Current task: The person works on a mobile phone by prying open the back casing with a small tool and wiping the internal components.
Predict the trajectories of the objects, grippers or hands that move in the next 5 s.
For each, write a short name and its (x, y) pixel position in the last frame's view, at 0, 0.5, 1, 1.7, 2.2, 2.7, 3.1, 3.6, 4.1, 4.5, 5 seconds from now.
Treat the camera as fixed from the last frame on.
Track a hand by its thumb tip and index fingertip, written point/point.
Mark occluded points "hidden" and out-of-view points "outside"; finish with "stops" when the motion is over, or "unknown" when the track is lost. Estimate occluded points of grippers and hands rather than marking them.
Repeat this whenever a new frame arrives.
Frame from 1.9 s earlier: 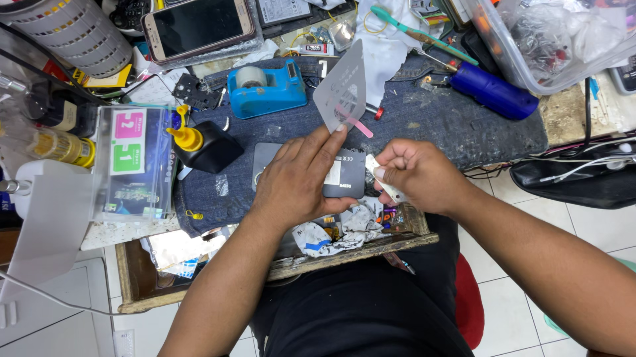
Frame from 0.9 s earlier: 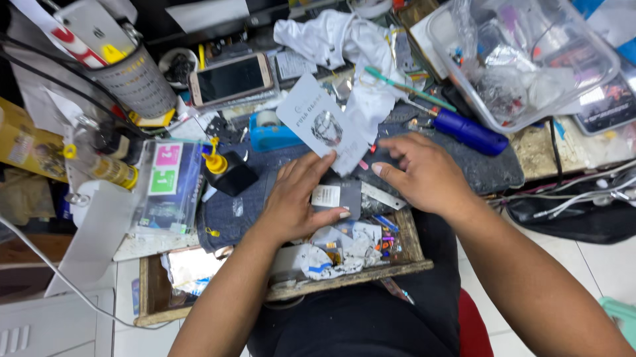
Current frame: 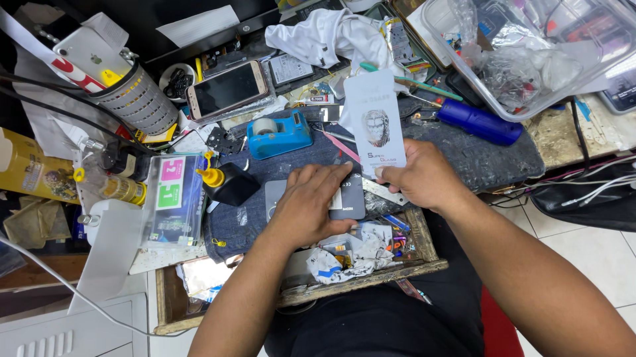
black smartphone: (315, 198) (313, 199) (313, 197) (293, 192) (289, 192) (283, 205) (287, 206) (282, 204) (300, 201) (294, 208) (295, 207)
white printed screen protector card: (376, 123) (368, 123) (362, 123) (327, 109) (301, 98) (348, 113) (346, 121) (317, 135) (282, 161) stops
black bottle with yellow nozzle: (231, 183) (231, 183) (231, 183) (231, 183) (231, 183) (231, 183) (231, 183) (231, 183) (260, 156) (380, 161) (370, 160)
flat metal pry blade: (385, 192) (385, 192) (385, 192) (409, 157) (419, 147) (427, 139) (433, 133) stops
left hand: (353, 230)/(347, 166) (353, 229)/(347, 166) (353, 223)/(349, 166) (342, 201)/(326, 156) (339, 204)/(275, 156) (336, 212)/(293, 157) (334, 214)/(304, 161) (329, 212)/(297, 161) (342, 206)/(312, 172) (341, 210)/(308, 159) (342, 211)/(309, 160)
right hand: (377, 172)/(375, 162) (375, 170)/(371, 162) (368, 175)/(359, 166) (410, 161)/(406, 152) (338, 155)/(335, 159) (338, 169)/(333, 158) (344, 172)/(335, 164) (345, 171)/(358, 165) (260, 176)/(249, 146) (377, 183)/(364, 143) (373, 180)/(362, 147)

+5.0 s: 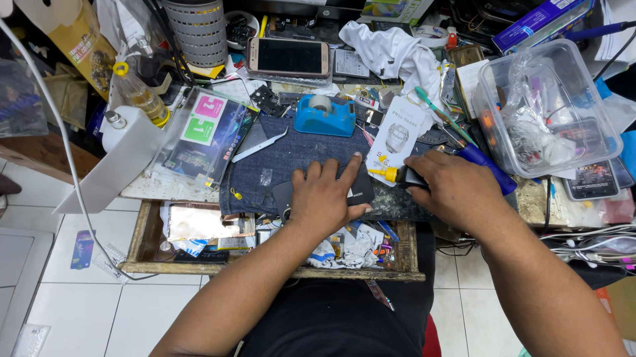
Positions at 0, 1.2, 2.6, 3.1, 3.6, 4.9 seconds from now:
black smartphone: (324, 193) (326, 191) (345, 199) (344, 196) (359, 191) (359, 162)
white printed screen protector card: (396, 140) (396, 140) (441, 168) (438, 179) (483, 189) (455, 169)
black bottle with yellow nozzle: (411, 177) (342, 125) (315, 133) stops
left hand: (367, 212)/(356, 156) (358, 218)/(366, 162) (373, 235)/(385, 178) (378, 227)/(382, 168) (399, 215)/(388, 155) (367, 171)/(371, 148)
right hand: (412, 194)/(412, 163) (345, 139)/(354, 106) (397, 203)/(396, 199) (395, 211)/(391, 208) (408, 206)/(410, 200) (391, 163)/(393, 153)

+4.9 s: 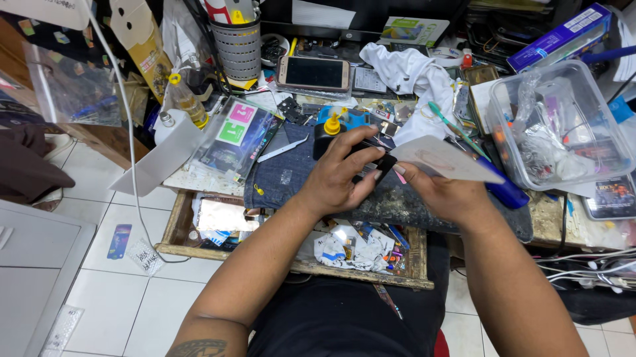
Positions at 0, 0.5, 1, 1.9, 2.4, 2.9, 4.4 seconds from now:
black smartphone: (370, 165) (372, 159) (375, 169) (369, 174) stops
white printed screen protector card: (445, 161) (452, 134) (464, 190) (432, 216) (439, 223) (419, 214) (419, 216)
left hand: (377, 174)/(380, 151) (376, 174)/(376, 155) (375, 177)/(373, 167) (386, 173)/(369, 172) (382, 180)/(371, 176) (380, 175)/(368, 172) (381, 164)/(361, 173)
right hand: (399, 167)/(401, 158) (403, 163)/(401, 159) (408, 180)/(406, 175) (395, 186)/(400, 177) (400, 192)/(402, 185) (394, 190)/(395, 180) (392, 184)/(396, 180)

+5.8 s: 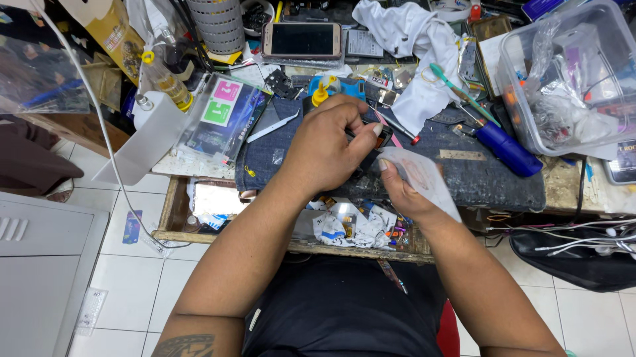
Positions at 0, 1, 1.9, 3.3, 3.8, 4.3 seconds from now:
black smartphone: (368, 151) (365, 150) (382, 193) (385, 202) (388, 198) (376, 199)
white printed screen protector card: (422, 182) (407, 133) (404, 150) stops
left hand: (375, 131)/(356, 138) (377, 166)/(359, 109) (385, 240)/(393, 210) (385, 199)/(386, 199) (384, 244)/(388, 205) (366, 251)/(392, 206)
right hand: (384, 164)/(383, 159) (427, 152)/(453, 140) (402, 205)/(363, 201) (409, 202)/(376, 206) (413, 206)/(380, 203) (407, 212)/(369, 198)

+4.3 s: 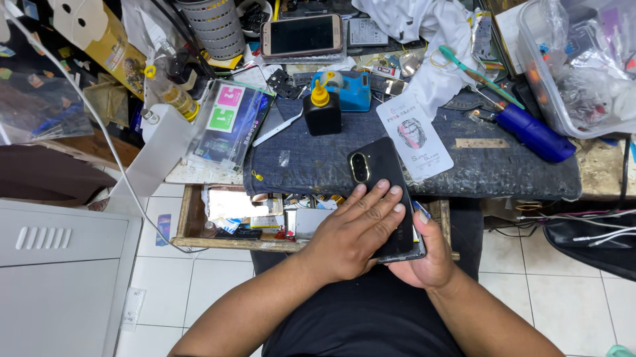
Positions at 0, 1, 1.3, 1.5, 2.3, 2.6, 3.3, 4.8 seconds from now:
black smartphone: (386, 200) (386, 206) (382, 205) (372, 210) (349, 204) (367, 202) (361, 200) (352, 202)
black bottle with yellow nozzle: (322, 111) (322, 111) (322, 111) (322, 111) (368, 118) (462, 176) (423, 182) (372, 126)
left hand: (377, 255)/(401, 208) (364, 204)/(381, 199) (377, 246)/(393, 204) (360, 246)/(375, 201) (344, 201)/(352, 192) (357, 195)/(369, 185) (353, 188)/(363, 185) (346, 213)/(359, 192)
right hand: (419, 213)/(379, 199) (415, 205)/(373, 202) (411, 205)/(372, 204) (397, 208)/(357, 213) (364, 127)/(381, 100) (454, 190)/(471, 148) (433, 198)/(418, 168) (370, 141)/(387, 112)

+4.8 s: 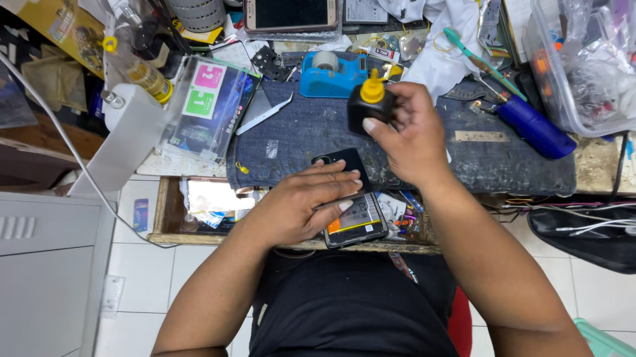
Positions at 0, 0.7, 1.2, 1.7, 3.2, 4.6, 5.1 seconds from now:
black smartphone: (349, 197) (348, 213) (343, 204) (340, 203) (339, 206) (368, 210) (349, 210)
white printed screen protector card: hidden (414, 137) (421, 217) (383, 213) (373, 211) (443, 144) (443, 144)
left hand: (342, 210)/(357, 187) (336, 225)/(354, 204) (341, 206)/(350, 191) (339, 209)/(350, 193) (336, 200)/(346, 190) (356, 251)/(357, 206) (330, 236)/(337, 197)
right hand: (369, 126)/(389, 92) (426, 156)/(464, 125) (427, 221)/(424, 191) (401, 203)/(388, 179) (397, 199)/(388, 178) (395, 193)/(364, 189) (356, 222)/(351, 182)

